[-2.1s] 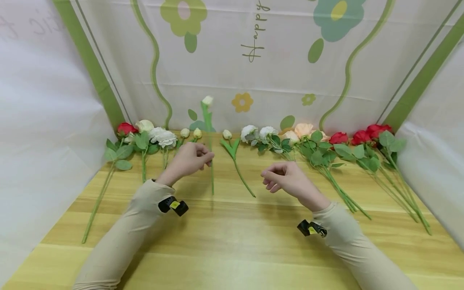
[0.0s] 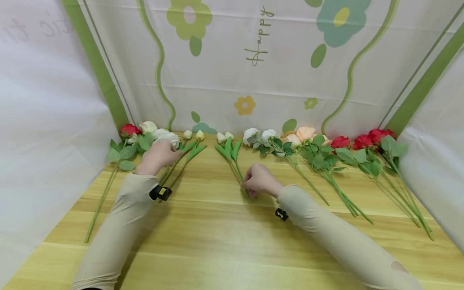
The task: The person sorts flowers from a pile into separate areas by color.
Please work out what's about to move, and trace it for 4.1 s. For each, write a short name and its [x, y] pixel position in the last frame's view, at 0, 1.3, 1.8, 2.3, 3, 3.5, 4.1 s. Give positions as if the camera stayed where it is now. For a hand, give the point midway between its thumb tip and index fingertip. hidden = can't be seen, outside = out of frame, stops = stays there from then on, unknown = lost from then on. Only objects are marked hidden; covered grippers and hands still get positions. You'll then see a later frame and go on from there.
white ruffled flower sprig: [167, 139] [172, 152] [169, 149] [181, 122] [233, 140] [250, 148] [290, 155]
left hand: [175, 156] [162, 174] [165, 154] [180, 131] [246, 165] [264, 178] [238, 188]
right hand: [243, 189] [281, 189] [283, 189] [277, 186] [257, 184] [275, 190] [314, 178]

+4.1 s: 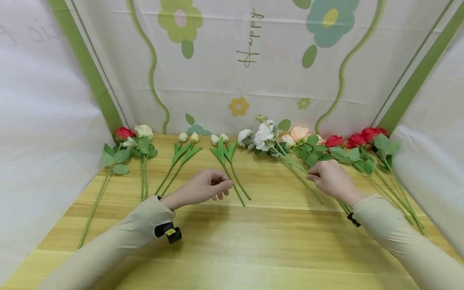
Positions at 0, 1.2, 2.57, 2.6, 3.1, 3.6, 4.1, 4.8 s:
white tulip: [173, 164] [173, 164] [173, 164] [173, 164] [169, 164] [167, 163] [174, 142] [229, 154]
left hand: [231, 189] [221, 201] [159, 177] [160, 177] [157, 179] [154, 173] [167, 160] [234, 178]
right hand: [307, 177] [298, 187] [291, 178] [291, 178] [288, 178] [284, 181] [280, 183] [251, 196]

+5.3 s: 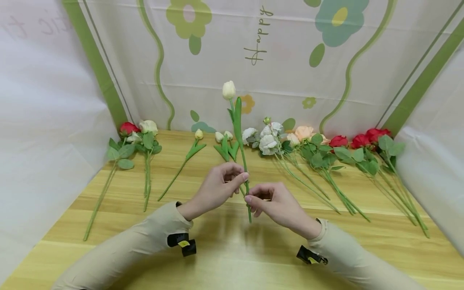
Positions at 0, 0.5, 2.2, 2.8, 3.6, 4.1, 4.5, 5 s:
white tulip: [241, 147] [241, 150] [237, 162] stops
cream rose: [149, 152] [149, 152] [149, 150] [148, 136] [212, 141] [208, 142] [207, 156] [203, 163]
left hand: [248, 177] [231, 187] [145, 168] [150, 152] [222, 164] [210, 176] [199, 181] [182, 181]
right hand: [245, 201] [252, 184] [267, 190] [268, 187] [222, 191] [221, 180] [225, 184] [226, 188]

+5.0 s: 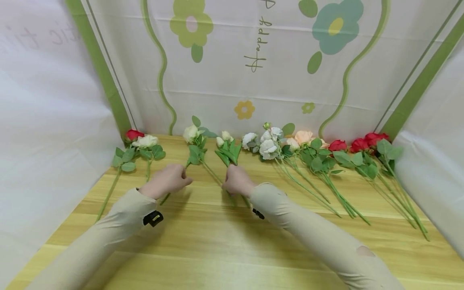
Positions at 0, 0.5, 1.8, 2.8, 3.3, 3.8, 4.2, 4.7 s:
cream rose: [205, 164] [220, 163] stops
pale yellow tulip: [188, 164] [188, 164] [163, 142] [159, 119] [195, 109] [244, 142] [245, 148] [246, 156]
left hand: [184, 184] [170, 182] [139, 138] [128, 120] [190, 140] [247, 176] [237, 184] [197, 183]
right hand: [227, 191] [232, 189] [260, 187] [260, 188] [255, 186] [242, 192] [255, 189] [259, 190]

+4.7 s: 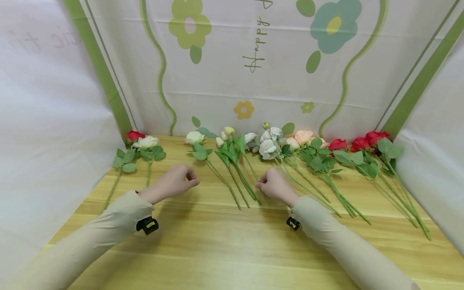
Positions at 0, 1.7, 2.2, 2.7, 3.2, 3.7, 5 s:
cream rose: [150, 161] hidden hidden [153, 152] [193, 144] [218, 139] [206, 161]
right hand: [259, 190] [270, 187] [271, 187] [269, 184] [253, 186] [239, 195] [227, 183]

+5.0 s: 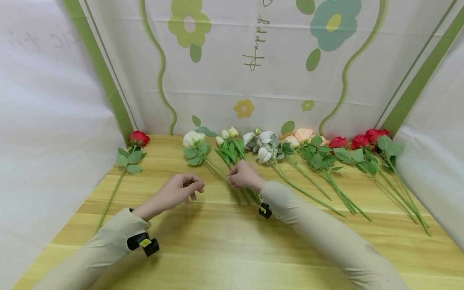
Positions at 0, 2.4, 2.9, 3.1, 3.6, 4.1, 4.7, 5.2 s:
red rose: [123, 172] [123, 172] [139, 159] [142, 157] [146, 154] [173, 135] [210, 157] [219, 164]
right hand: [227, 182] [280, 176] [284, 175] [283, 175] [284, 173] [274, 180] [244, 202] [238, 220]

